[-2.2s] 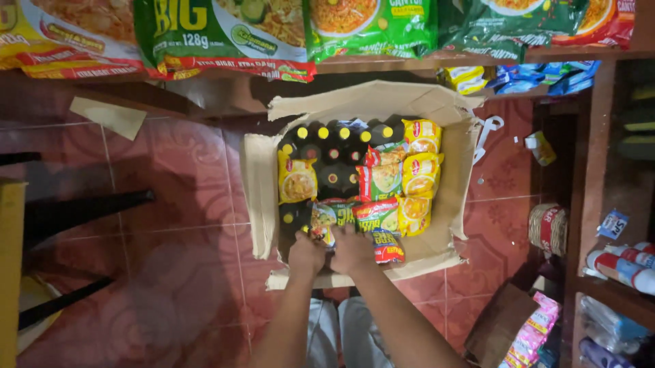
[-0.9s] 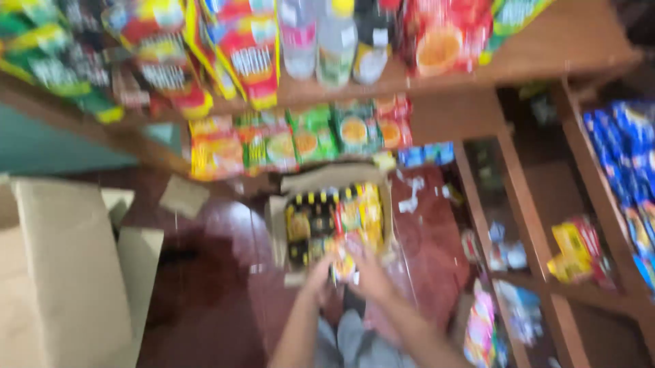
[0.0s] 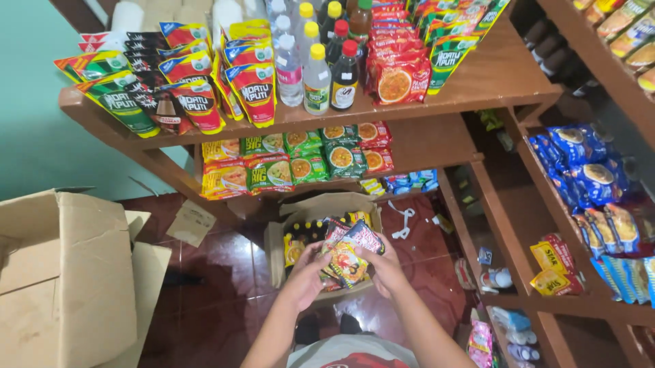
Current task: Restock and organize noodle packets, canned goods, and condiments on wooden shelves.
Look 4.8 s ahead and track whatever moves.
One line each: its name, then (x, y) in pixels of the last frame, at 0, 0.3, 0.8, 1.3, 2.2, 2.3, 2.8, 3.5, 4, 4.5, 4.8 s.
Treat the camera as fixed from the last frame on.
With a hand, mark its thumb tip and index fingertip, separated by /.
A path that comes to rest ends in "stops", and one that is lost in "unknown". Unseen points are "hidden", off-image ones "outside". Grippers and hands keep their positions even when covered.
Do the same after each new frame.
dark blue and yellow Nissin Ramen packet: (351, 257) (351, 249) (364, 238) (370, 252) (412, 290) (432, 302) outside outside outside outside outside
red Nissin Ramen packet: (336, 234) (329, 233) (338, 229) (337, 242) (377, 268) (397, 275) (516, 356) outside outside outside outside
left hand: (328, 255)/(329, 243) (328, 251)/(325, 239) (341, 245)/(336, 226) (334, 249)/(333, 235) (375, 274)/(375, 260) (398, 286)/(395, 268) outside/(511, 343) outside outside outside outside
right hand: (358, 249)/(363, 232) (355, 244)/(361, 228) (365, 233)/(366, 226) (372, 252)/(374, 241) (414, 291)/(417, 280) (434, 303)/(439, 292) outside outside outside outside outside

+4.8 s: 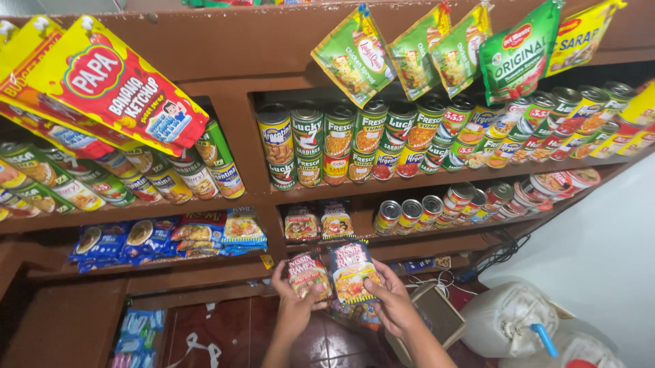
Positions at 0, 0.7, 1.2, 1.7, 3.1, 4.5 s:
dark blue and yellow Nissin Ramen packet: (352, 272) (363, 293) (371, 303) (366, 301) (375, 273) (360, 278)
red Nissin Ramen packet: (308, 275) (329, 261) (330, 273) (325, 270) (338, 298) (333, 298)
left hand: (317, 283)/(286, 260) (340, 272)/(341, 274) (341, 280)/(342, 285) (335, 275)/(338, 280) (348, 305)/(349, 307) (349, 300)/(352, 299)
right hand: (367, 281)/(365, 261) (376, 298)/(364, 276) (374, 305)/(371, 288) (370, 308)/(368, 288) (378, 281)/(379, 273) (367, 283)/(368, 276)

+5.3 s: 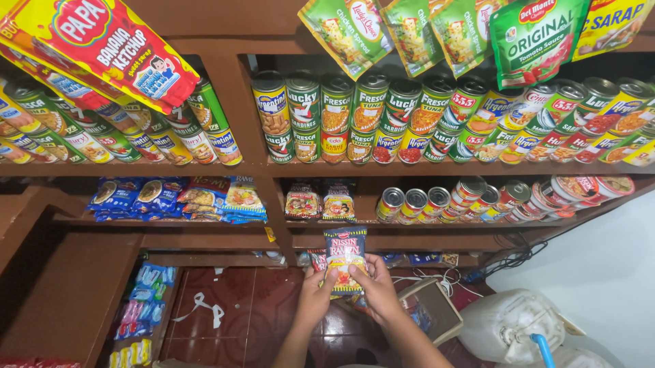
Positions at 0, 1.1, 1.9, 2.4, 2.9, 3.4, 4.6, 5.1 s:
dark blue and yellow Nissin Ramen packet: (345, 261) (331, 205) (332, 202) (330, 204) (335, 204) (333, 206) (332, 197) (332, 197)
red Nissin Ramen packet: (318, 266) (296, 225) (302, 235) (299, 232) (297, 233) (299, 232) (313, 232) (324, 246)
left hand: (335, 271)/(341, 270) (307, 236)/(308, 228) (309, 241)/(306, 226) (308, 238)/(291, 213) (304, 238)/(289, 215) (307, 238)/(289, 214) (310, 249)/(294, 216) (306, 268)/(304, 275)
right hand: (353, 267)/(357, 257) (335, 207)/(342, 198) (330, 235)/(327, 237) (329, 225)/(336, 214) (353, 217)/(357, 212) (349, 218)/(353, 214) (323, 222)/(314, 219) (330, 235)/(326, 227)

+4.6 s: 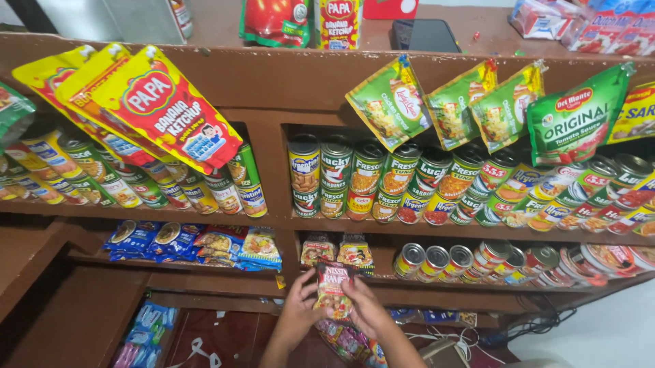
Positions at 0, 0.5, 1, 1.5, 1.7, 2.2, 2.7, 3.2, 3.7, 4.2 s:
red Nissin Ramen packet: (334, 290) (342, 303) (341, 305) (339, 308) (342, 316) (354, 318) (342, 328) (327, 341) (324, 299) (329, 264)
left hand: (331, 309)/(314, 271) (321, 325)/(319, 332) (320, 328)/(322, 328) (342, 342)/(341, 343) (346, 351)/(343, 355) (334, 325)/(334, 322) (318, 341)/(324, 348) (314, 314)/(319, 311) (309, 284)/(310, 277) (320, 272)/(309, 248)
right hand: (345, 281)/(335, 276) (351, 294)/(347, 284) (354, 296)/(347, 290) (356, 295)/(352, 294) (359, 298)/(351, 296) (361, 304)/(354, 299) (354, 306)/(346, 308) (327, 321)/(325, 311) (338, 318)/(334, 312) (330, 285)/(346, 253)

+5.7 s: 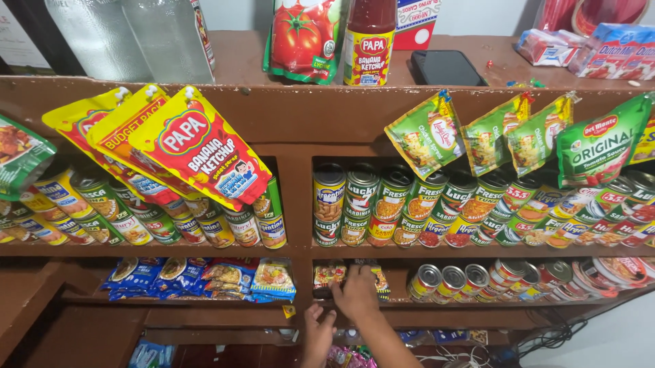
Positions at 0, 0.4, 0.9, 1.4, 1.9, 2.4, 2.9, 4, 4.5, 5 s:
red Nissin Ramen packet: (329, 280) (327, 279) (328, 279) (327, 277) (333, 276) (343, 275) stops
left hand: (332, 311)/(318, 304) (337, 308)/(322, 297) (338, 311)/(322, 297) (332, 321)/(320, 299) (336, 325)/(324, 304) (345, 327)/(331, 310) (365, 341)/(359, 331) outside outside outside
right hand: (333, 283)/(353, 271) (324, 296)/(321, 269) (327, 300)/(321, 270) (331, 306)/(323, 269) (340, 318)/(333, 281) (348, 327)/(339, 296) (373, 345)/(374, 323) outside outside outside

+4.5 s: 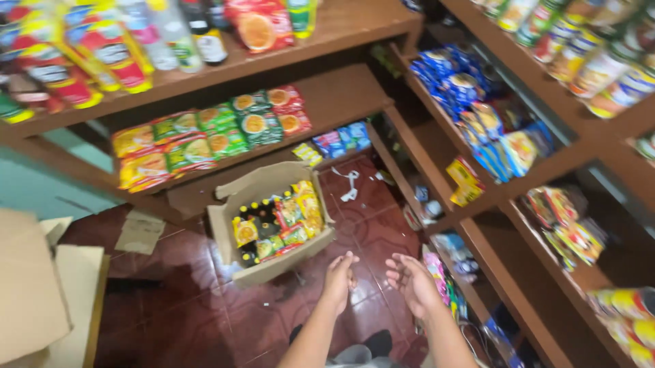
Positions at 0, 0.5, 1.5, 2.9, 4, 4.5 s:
green Xtra Big noodle packet: (268, 246) (268, 246) (268, 246) (268, 246) (268, 261) (262, 243)
left hand: (349, 254)/(357, 262) (280, 265)/(293, 271) (232, 266)/(243, 267) (244, 258)/(244, 259) (257, 259)/(263, 258) (248, 252)/(249, 251)
right hand: (405, 258)/(395, 257) (345, 261)/(337, 261) (319, 212)/(308, 219) (291, 233)/(287, 239) (272, 259)/(267, 245) (261, 244)/(264, 231)

